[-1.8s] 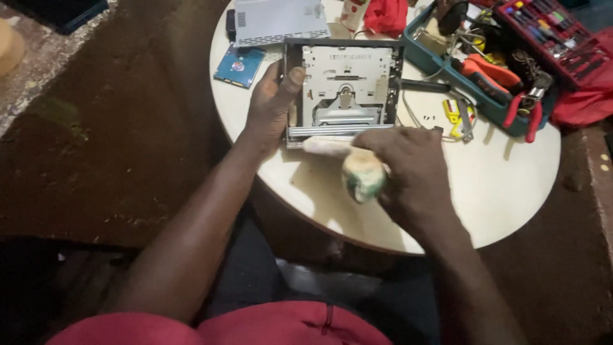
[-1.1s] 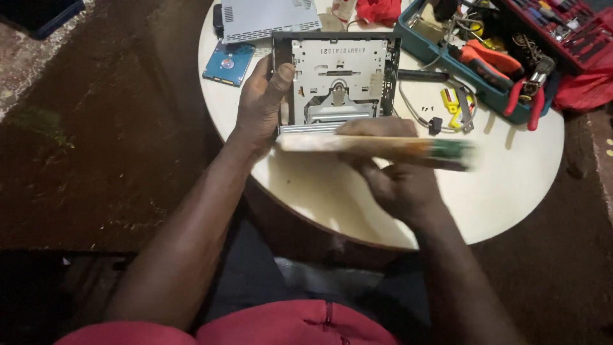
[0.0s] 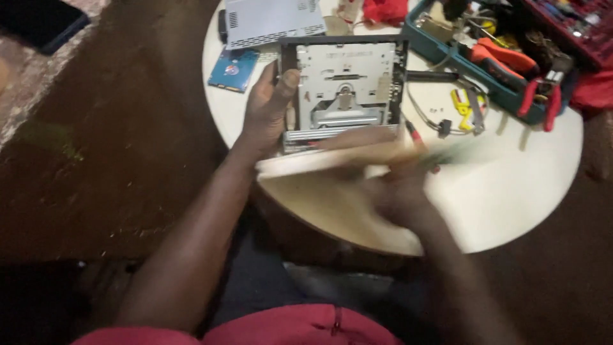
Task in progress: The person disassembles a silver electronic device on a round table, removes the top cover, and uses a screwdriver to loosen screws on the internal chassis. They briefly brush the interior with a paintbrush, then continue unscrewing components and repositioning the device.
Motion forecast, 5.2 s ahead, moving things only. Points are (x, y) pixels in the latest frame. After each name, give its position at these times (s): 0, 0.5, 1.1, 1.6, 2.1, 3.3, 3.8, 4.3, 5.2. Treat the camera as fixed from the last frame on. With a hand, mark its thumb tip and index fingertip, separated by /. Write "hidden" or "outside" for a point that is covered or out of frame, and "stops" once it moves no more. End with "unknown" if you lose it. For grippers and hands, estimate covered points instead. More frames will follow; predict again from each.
silver car stereo with open top: (343, 90) (344, 99) (392, 54) (388, 42) (386, 54) (396, 65) (415, 76) (420, 78) (419, 84)
wide paintbrush with wooden handle: (345, 159) (563, 159) (514, 187) (517, 190) (527, 185) outside stops
left hand: (297, 75)/(302, 57) (292, 67)/(306, 70) (338, 37)/(345, 38) (335, 25)/(337, 19) (341, 31)/(333, 19) (350, 34)/(357, 29) (340, 20)/(378, 30) (357, 44)/(375, 43) (367, 41)/(388, 35)
right hand: (348, 169)/(349, 158) (564, 176)/(577, 162) (513, 180)/(521, 177) (518, 189)/(528, 181) (519, 189)/(524, 186) (490, 150)/(506, 134) (468, 109)/(460, 91) (477, 112)/(457, 104) (477, 112)/(456, 113)

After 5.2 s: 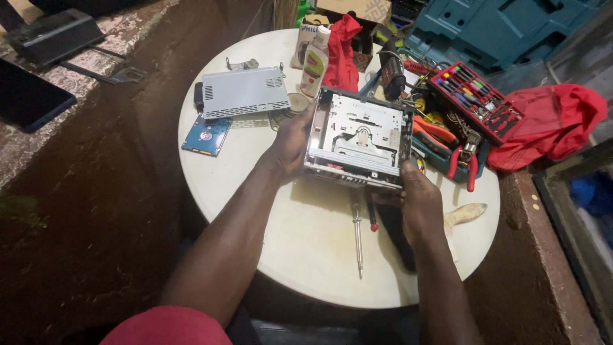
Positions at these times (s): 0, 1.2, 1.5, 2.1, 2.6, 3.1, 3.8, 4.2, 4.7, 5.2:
silver car stereo with open top: (360, 139) (379, 155) (378, 156) (323, 160) (299, 163) (302, 171) (306, 168) (306, 159) (297, 151) (299, 146)
small red and black screwdriver: (371, 207) (371, 207) (371, 207) (371, 207) (371, 207) (371, 207) (403, 181) (388, 211) stops
left hand: (317, 104)/(334, 100) (329, 106)/(338, 120) (325, 105)/(335, 115) (280, 123)/(278, 113) (258, 136)/(253, 128) (244, 172)/(254, 160) (268, 214)/(270, 198) (271, 207)/(272, 188) (277, 190)/(277, 184) (269, 140)/(269, 133)
right hand: (405, 162)/(391, 162) (458, 136)/(405, 170) (447, 139)/(403, 171) (369, 172)/(359, 176) (343, 164)/(343, 160) (420, 182)/(416, 176) (403, 201)/(407, 204) (399, 235)/(390, 218) stops

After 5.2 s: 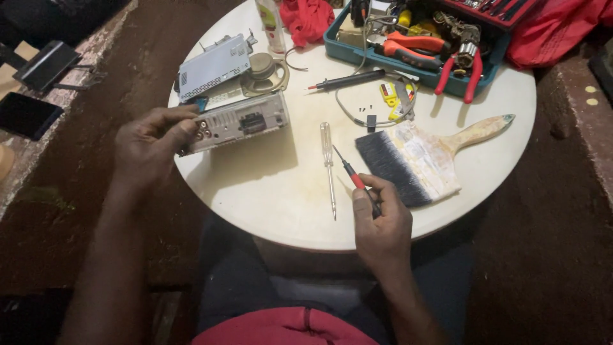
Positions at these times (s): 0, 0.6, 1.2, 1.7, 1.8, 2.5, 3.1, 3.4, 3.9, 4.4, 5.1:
silver car stereo with open top: (235, 123) (242, 119) (261, 119) (263, 128) (261, 125) (237, 83) (234, 81) (233, 81) (258, 113) (279, 123) (287, 122)
small red and black screwdriver: (352, 175) (350, 178) (339, 188) (349, 153) (351, 154) (355, 157) (353, 159) (351, 159) (351, 171) (319, 204) (302, 193)
left hand: (195, 124)/(198, 118) (201, 124)/(202, 110) (259, 170)/(252, 154) (260, 176)/(255, 171) (254, 169)/(249, 166) (180, 67)/(186, 71) (174, 61)/(182, 70) (175, 62)/(183, 70) (229, 140)/(226, 142) (250, 174)/(258, 145) (276, 187)/(267, 156)
right hand: (362, 192)/(361, 178) (356, 192)/(357, 179) (333, 202)/(344, 183) (348, 162)/(357, 165) (349, 161)/(357, 163) (352, 173)/(358, 162) (351, 175)/(356, 167) (349, 175)/(355, 167) (351, 184)/(354, 173) (321, 218)/(323, 200) (305, 203)/(305, 190)

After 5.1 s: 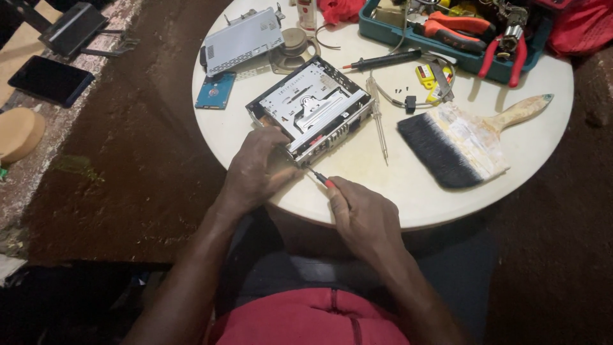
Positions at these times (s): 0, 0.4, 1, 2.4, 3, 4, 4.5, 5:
small red and black screwdriver: (326, 181) (326, 179) (324, 178) (325, 171) (318, 172) (329, 176) (329, 177) (321, 170)
left hand: (297, 174)/(289, 142) (300, 174)/(289, 144) (300, 171)/(294, 148) (307, 169)/(306, 153) stops
right hand: (331, 191)/(328, 178) (331, 187)/(328, 176) (334, 184)/(326, 179) (331, 169)/(334, 180) (322, 173)/(330, 182) (321, 179)/(335, 167) (322, 176)/(336, 175) (324, 173)/(333, 179)

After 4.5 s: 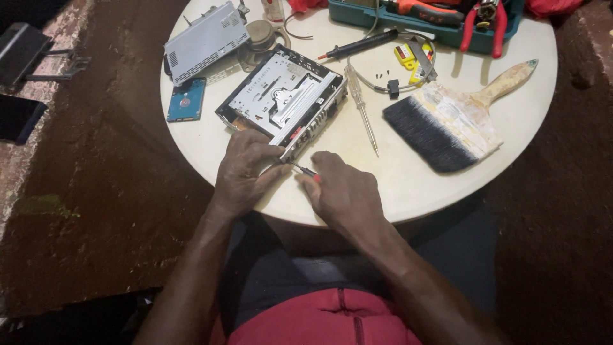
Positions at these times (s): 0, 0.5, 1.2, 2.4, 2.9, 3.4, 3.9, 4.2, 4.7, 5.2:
small red and black screwdriver: (311, 174) (302, 168) (301, 168) (302, 170) (307, 170) (309, 169) (311, 171) (303, 166) (311, 169) (310, 168)

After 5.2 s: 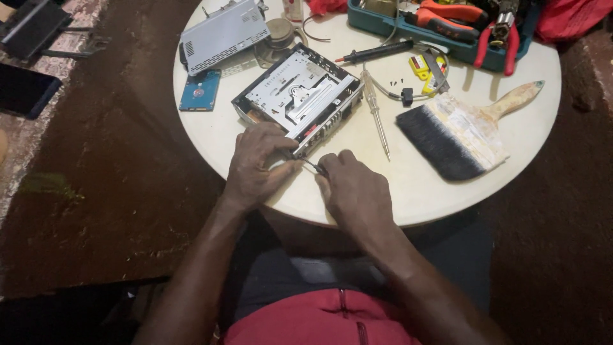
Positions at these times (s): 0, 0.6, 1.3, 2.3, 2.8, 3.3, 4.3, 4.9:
small red and black screwdriver: (319, 170) (321, 169) (315, 166) (315, 157) (317, 152) (318, 152) (322, 149) (324, 154)
right hand: (317, 178)/(324, 167) (320, 179)/(329, 168) (318, 167)/(332, 181) (307, 158)/(316, 173) (307, 157)/(316, 165) (310, 157)/(320, 170) (314, 157)/(318, 173) (315, 158)/(321, 171)

